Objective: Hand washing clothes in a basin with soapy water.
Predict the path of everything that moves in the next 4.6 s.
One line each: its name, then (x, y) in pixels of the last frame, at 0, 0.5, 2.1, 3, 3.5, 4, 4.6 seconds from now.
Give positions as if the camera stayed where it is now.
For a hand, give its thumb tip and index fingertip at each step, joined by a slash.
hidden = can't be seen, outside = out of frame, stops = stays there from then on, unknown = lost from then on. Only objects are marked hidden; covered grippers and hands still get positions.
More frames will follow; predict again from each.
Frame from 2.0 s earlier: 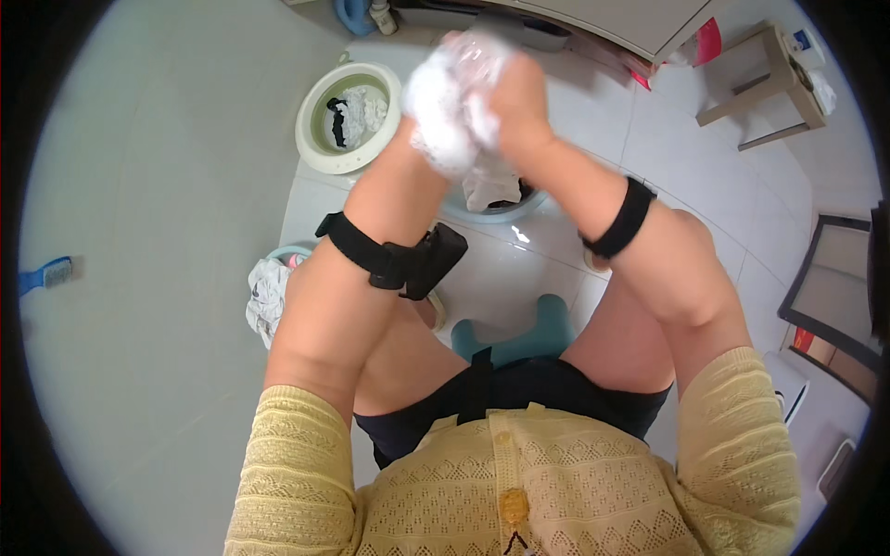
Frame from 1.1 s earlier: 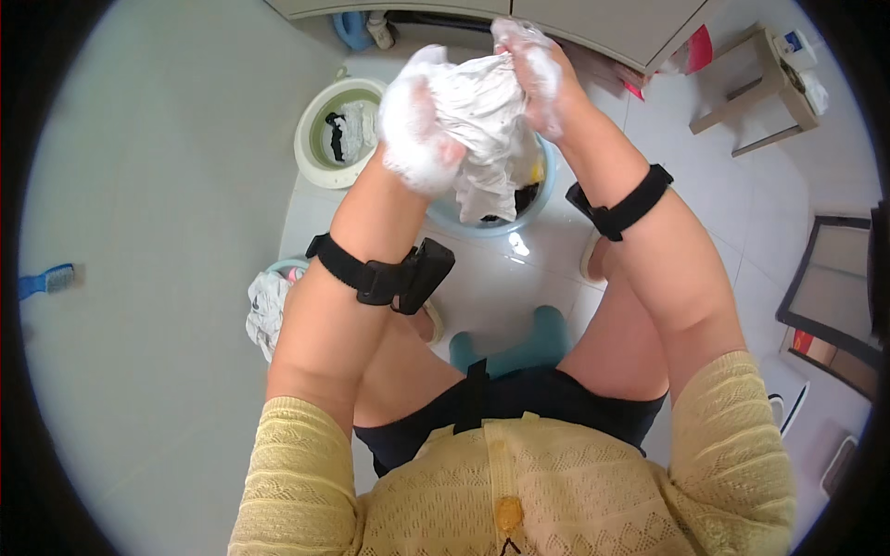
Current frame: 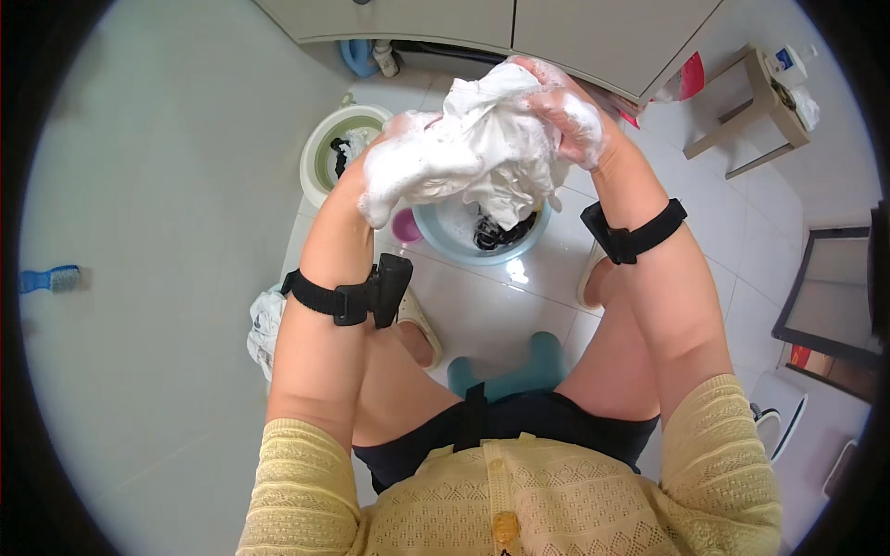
white soapy garment: (489, 142) (449, 144) (440, 181) (473, 165) (441, 177) (487, 175) (478, 178)
left hand: (460, 145)/(466, 135) (386, 93)/(428, 84) (462, 132)/(469, 137) (474, 104)/(497, 111) (456, 128)/(472, 129) (525, 158)/(514, 152) (462, 122)/(486, 120)
right hand: (519, 103)/(495, 79) (482, 131)/(461, 95) (443, 121)/(453, 131) (470, 92)/(471, 105) (436, 134)/(448, 140) (475, 104)/(479, 116) (456, 113)/(457, 118)

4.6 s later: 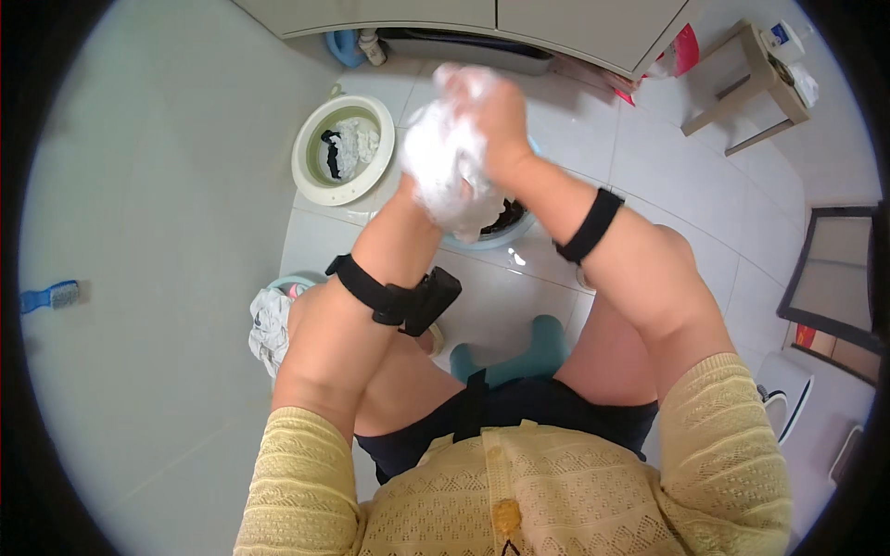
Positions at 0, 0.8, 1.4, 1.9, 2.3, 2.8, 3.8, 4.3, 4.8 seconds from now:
white soapy garment: (456, 164) (431, 166) (447, 164) (431, 165) (414, 169) (465, 165) (465, 165) (454, 142) (471, 128)
left hand: (436, 108)/(460, 104) (420, 109)/(443, 108) (434, 110)/(459, 117) (421, 108)/(447, 114) (408, 101)/(444, 109) (443, 113)/(466, 106) (441, 104)/(471, 108) (394, 87)/(446, 81) (467, 108)/(454, 72)
right hand: (427, 99)/(430, 104) (419, 109)/(430, 118) (423, 115)/(426, 112) (426, 108)/(428, 120) (413, 127)/(416, 125) (433, 95)/(436, 101) (435, 97)/(439, 100) (478, 42)/(477, 69) (460, 34)/(452, 59)

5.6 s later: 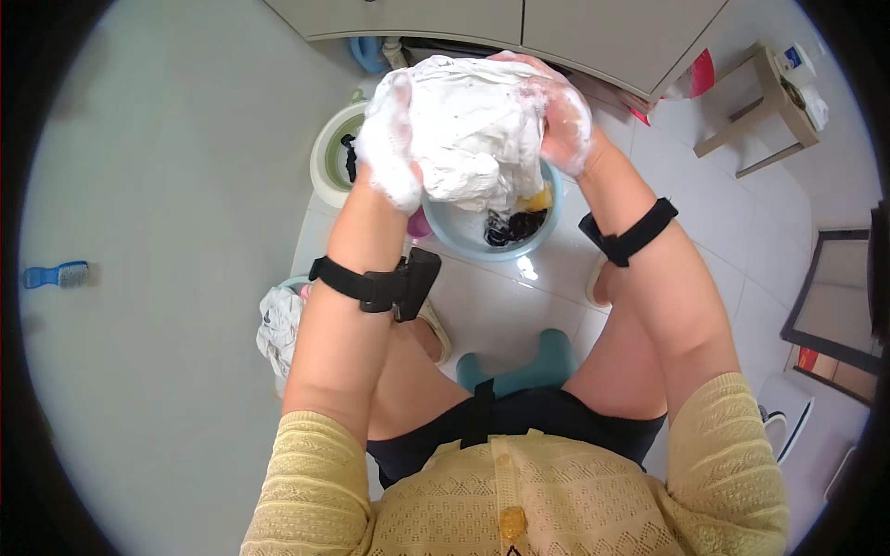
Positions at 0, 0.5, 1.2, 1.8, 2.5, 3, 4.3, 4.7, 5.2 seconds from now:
white soapy garment: (473, 128) (487, 165) (482, 173) (450, 176) (457, 178) (488, 179) (493, 182) (490, 183) (462, 183)
left hand: (411, 82)/(443, 72) (453, 97)/(480, 94) (466, 110)/(494, 111) (454, 112)/(473, 107) (498, 139)/(502, 136) (486, 116)/(501, 118) (496, 117)/(515, 118) (511, 135)/(517, 136) (501, 129)/(514, 126)
right hand: (519, 87)/(496, 67) (466, 98)/(475, 95) (471, 110)/(462, 100) (445, 120)/(451, 119) (450, 113)/(454, 107) (477, 97)/(483, 102) (475, 96)/(476, 93) (479, 86)/(488, 100) (444, 127)/(459, 129)

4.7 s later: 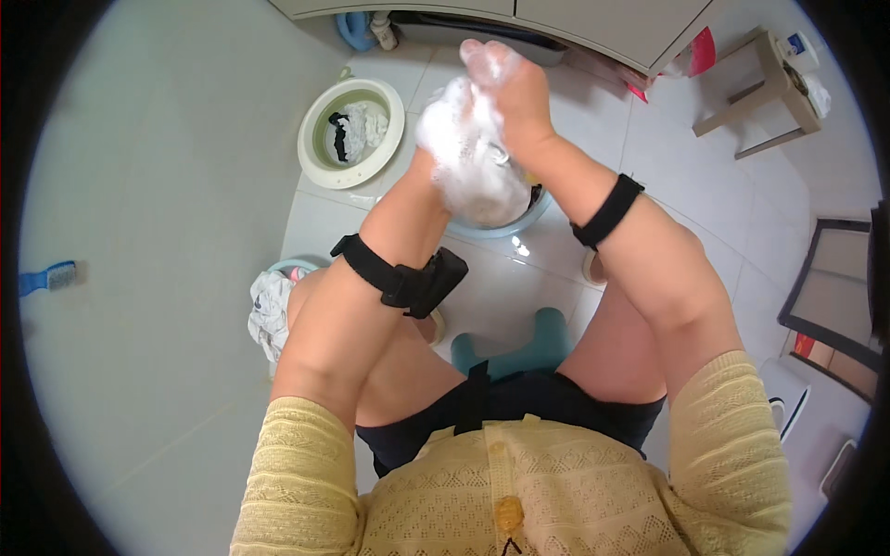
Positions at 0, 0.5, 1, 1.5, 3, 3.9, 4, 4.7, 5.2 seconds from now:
white soapy garment: (478, 158) (448, 159) (477, 157) (435, 164) (463, 120) (430, 127) (421, 127) (437, 154) (441, 148)
left hand: (499, 108)/(506, 110) (489, 102)/(502, 98) (480, 99)/(489, 99) (417, 94)/(435, 92) (440, 72)/(462, 52) (385, 65)/(410, 58) (383, 71)/(405, 66) (430, 78)/(456, 78) (436, 79)/(457, 81)
right hand: (464, 59)/(475, 73) (427, 101)/(444, 103) (465, 73)/(472, 68) (418, 103)/(425, 94) (509, 84)/(494, 73) (462, 98)/(455, 74) (443, 119)/(442, 93) (418, 98)/(431, 95) (431, 103)/(442, 87)

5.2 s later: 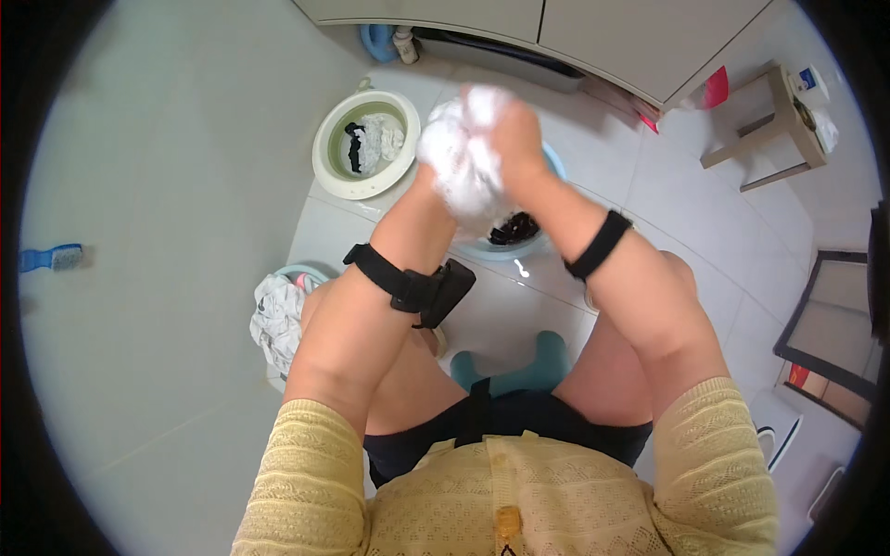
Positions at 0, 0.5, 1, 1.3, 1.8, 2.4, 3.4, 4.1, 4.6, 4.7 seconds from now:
white soapy garment: (470, 170) (473, 175) (475, 179) (467, 181) (511, 172) (515, 164) (499, 200) (516, 207) (529, 203) (522, 200)
left hand: (471, 102)/(492, 107) (507, 129)/(511, 128) (477, 106)/(503, 111) (479, 106)/(504, 114) (502, 107)/(521, 115) (500, 87)/(521, 94) (518, 181)/(508, 180) (537, 164)/(542, 170) (551, 156)/(548, 159) (534, 155)/(539, 160)
right hand: (465, 125)/(476, 111) (478, 136)/(479, 117) (480, 131)/(482, 113) (470, 127)/(470, 121) (500, 108)/(506, 100) (508, 73)/(508, 90) (498, 175)/(506, 182) (544, 165)/(542, 160) (562, 167)/(559, 165) (557, 169)/(555, 174)

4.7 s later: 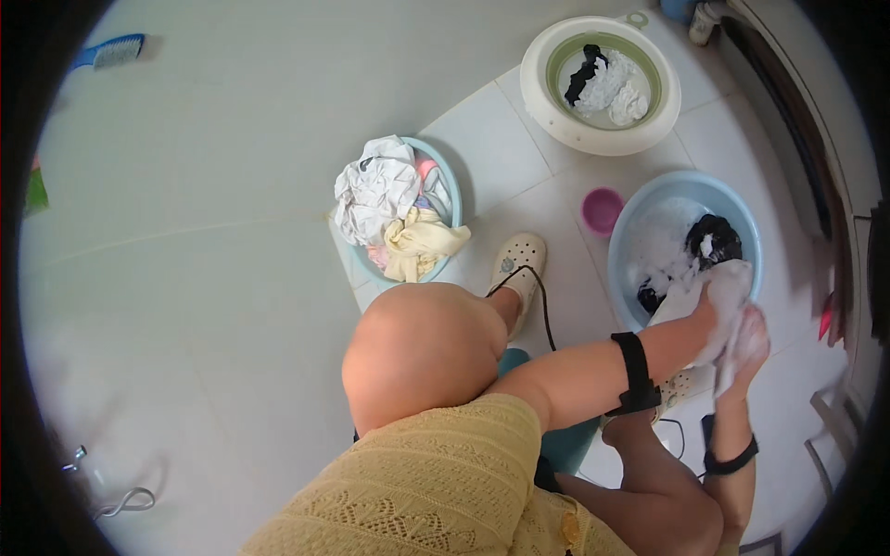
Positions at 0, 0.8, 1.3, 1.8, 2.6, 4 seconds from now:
white soapy garment: (701, 306) (697, 306) (704, 311) (720, 313) (705, 296) (694, 276)
left hand: (753, 291)/(750, 298) (745, 291)/(752, 301) (756, 306)/(752, 309) (769, 278)/(773, 297) (763, 278)/(759, 283) (702, 237)/(712, 248)
right hand: (749, 313)/(743, 310) (759, 293)/(753, 292) (762, 314)/(757, 304) (778, 319)/(778, 301) (774, 277)/(773, 263) (718, 315)/(717, 287)

